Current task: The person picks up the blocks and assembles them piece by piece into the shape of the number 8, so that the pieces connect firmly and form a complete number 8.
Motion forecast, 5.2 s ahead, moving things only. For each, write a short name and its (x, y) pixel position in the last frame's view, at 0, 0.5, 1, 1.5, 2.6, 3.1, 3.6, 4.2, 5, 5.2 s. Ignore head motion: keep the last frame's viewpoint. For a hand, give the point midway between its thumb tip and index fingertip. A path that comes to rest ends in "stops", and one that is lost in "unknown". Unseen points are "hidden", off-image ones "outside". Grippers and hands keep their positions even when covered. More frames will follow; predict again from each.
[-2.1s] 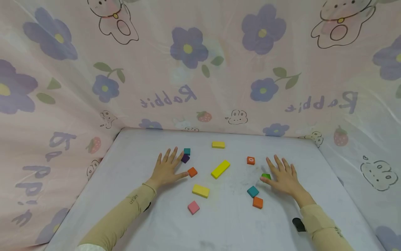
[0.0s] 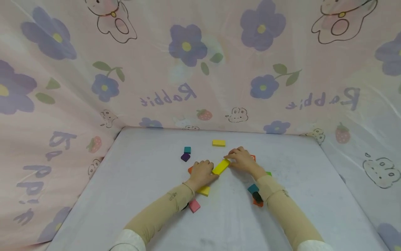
left hand: (217, 175) (217, 175) (216, 173) (215, 167) (214, 164) stops
right hand: (229, 163) (229, 163) (230, 164) (232, 165) (232, 165) (232, 166) (233, 164) (252, 158) (257, 159) (257, 159)

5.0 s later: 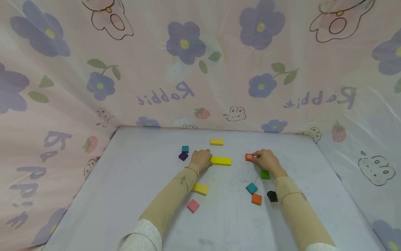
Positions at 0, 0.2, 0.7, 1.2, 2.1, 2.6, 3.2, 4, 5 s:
orange block with white ring: (249, 157) (249, 157) (241, 156) (235, 155) stops
green square block: (265, 174) (265, 174) (265, 174) (265, 174) (265, 174) (265, 174) (265, 174) (264, 173) (252, 171)
right hand: (255, 158) (255, 158) (247, 157) (240, 157) (239, 156) (250, 155) (265, 165) (271, 175) (259, 173)

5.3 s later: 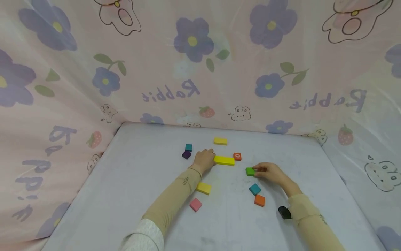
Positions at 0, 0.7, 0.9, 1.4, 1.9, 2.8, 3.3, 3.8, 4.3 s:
green square block: (250, 171) (240, 170) stops
left hand: (217, 161) (216, 162) (216, 162) (217, 161) (216, 162) (196, 155) (187, 155) (186, 154) (190, 157)
right hand: (256, 172) (246, 171) stops

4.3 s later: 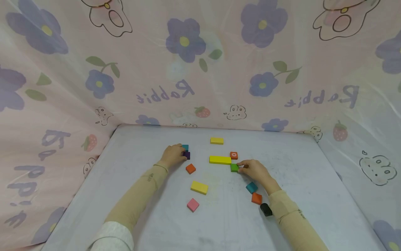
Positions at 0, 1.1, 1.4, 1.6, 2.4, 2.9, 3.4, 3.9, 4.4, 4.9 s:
dark purple square block: (187, 155) (203, 154) (206, 154) stops
left hand: (187, 157) (204, 154) (207, 154) (207, 154) (208, 153) (208, 152) (201, 157) (192, 167) (190, 171) (190, 171)

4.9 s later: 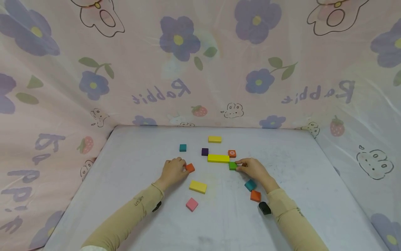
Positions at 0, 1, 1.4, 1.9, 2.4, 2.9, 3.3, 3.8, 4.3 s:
plain orange square block: (190, 168) (202, 167) (204, 166) stops
left hand: (188, 170) (200, 167) (203, 166) stops
right hand: (239, 167) (238, 167) (238, 167) (238, 167) (238, 167) (238, 167) (238, 167) (238, 167) (247, 177)

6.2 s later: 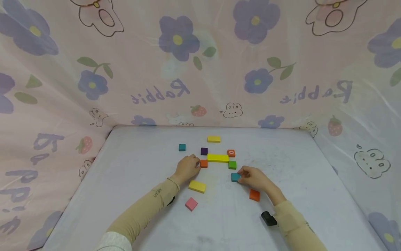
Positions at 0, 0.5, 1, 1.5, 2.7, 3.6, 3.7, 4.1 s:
teal square block: (236, 177) (232, 175) (230, 173) stops
right hand: (241, 179) (236, 178) (235, 178) (234, 177) (234, 174) (236, 165) stops

